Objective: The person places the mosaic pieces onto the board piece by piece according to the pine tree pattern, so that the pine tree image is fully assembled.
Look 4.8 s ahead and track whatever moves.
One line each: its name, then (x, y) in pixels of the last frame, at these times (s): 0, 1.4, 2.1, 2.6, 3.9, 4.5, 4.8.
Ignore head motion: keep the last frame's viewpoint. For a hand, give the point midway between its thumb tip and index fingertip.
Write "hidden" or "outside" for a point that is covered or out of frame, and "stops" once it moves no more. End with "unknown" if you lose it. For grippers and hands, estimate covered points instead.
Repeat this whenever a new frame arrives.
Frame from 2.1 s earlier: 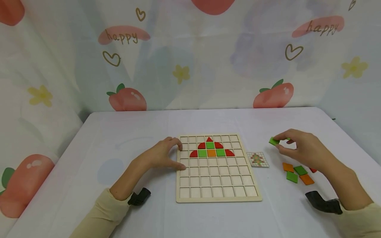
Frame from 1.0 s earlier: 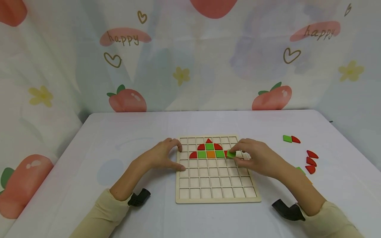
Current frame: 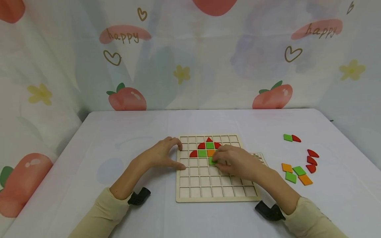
red quarter-circle tile: (296, 138) (296, 138) (296, 138) (296, 138) (298, 138) (287, 133) (277, 130)
right hand: (221, 165) (264, 132) (290, 127) (297, 131) (299, 140) (287, 134) (278, 132)

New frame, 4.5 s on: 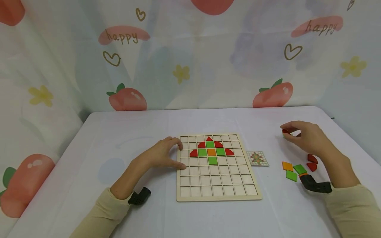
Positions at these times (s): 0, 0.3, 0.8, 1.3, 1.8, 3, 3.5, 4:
red quarter-circle tile: (286, 132) (276, 129) (260, 131) (241, 140) (229, 151) (221, 160) stops
right hand: (288, 132) (278, 130) (262, 133) (244, 143) (233, 153) (225, 163) (239, 149) (264, 134)

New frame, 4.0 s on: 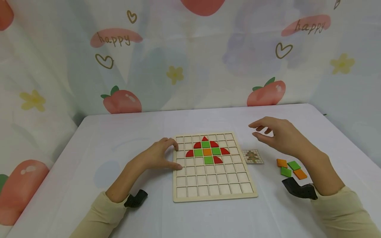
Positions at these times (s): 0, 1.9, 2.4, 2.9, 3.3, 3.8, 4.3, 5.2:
red quarter-circle tile: (306, 147) (306, 147) (297, 143) (290, 140) (286, 137) (270, 136) (258, 137) (235, 144)

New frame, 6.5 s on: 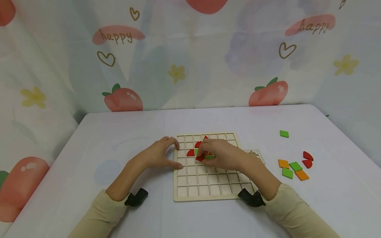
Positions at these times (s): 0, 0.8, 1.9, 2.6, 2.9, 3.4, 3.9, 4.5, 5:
orange square tile: (284, 163) (284, 163) (284, 163) (284, 163) (284, 163) (284, 164) (283, 163) (272, 162) (260, 176)
right hand: (208, 161) (209, 163) (254, 145) (279, 154) (286, 159) (289, 166) (287, 165) (279, 164) (269, 165)

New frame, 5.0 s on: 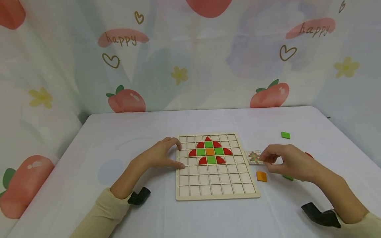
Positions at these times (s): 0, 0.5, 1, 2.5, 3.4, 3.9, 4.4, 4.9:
orange square tile: (261, 177) (261, 177) (260, 177) (258, 177) (225, 169) (216, 170) (213, 169) (213, 169)
right hand: (269, 165) (267, 175) (266, 178) (264, 180) (235, 172) (225, 172) (222, 173) (240, 170)

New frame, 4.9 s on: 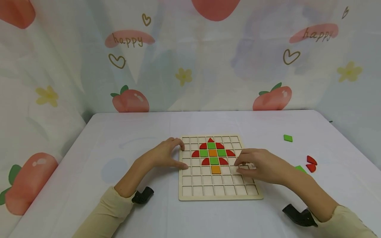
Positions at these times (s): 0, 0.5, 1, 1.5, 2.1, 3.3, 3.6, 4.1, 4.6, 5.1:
green square tile: (291, 177) (291, 177) (291, 177) (291, 177) (291, 177) (263, 171) (253, 170) (235, 170) (227, 170) (225, 169)
right hand: (243, 171) (268, 166) (287, 168) (297, 180) (298, 179) (271, 175) (261, 175) (243, 175) (236, 174) (234, 173)

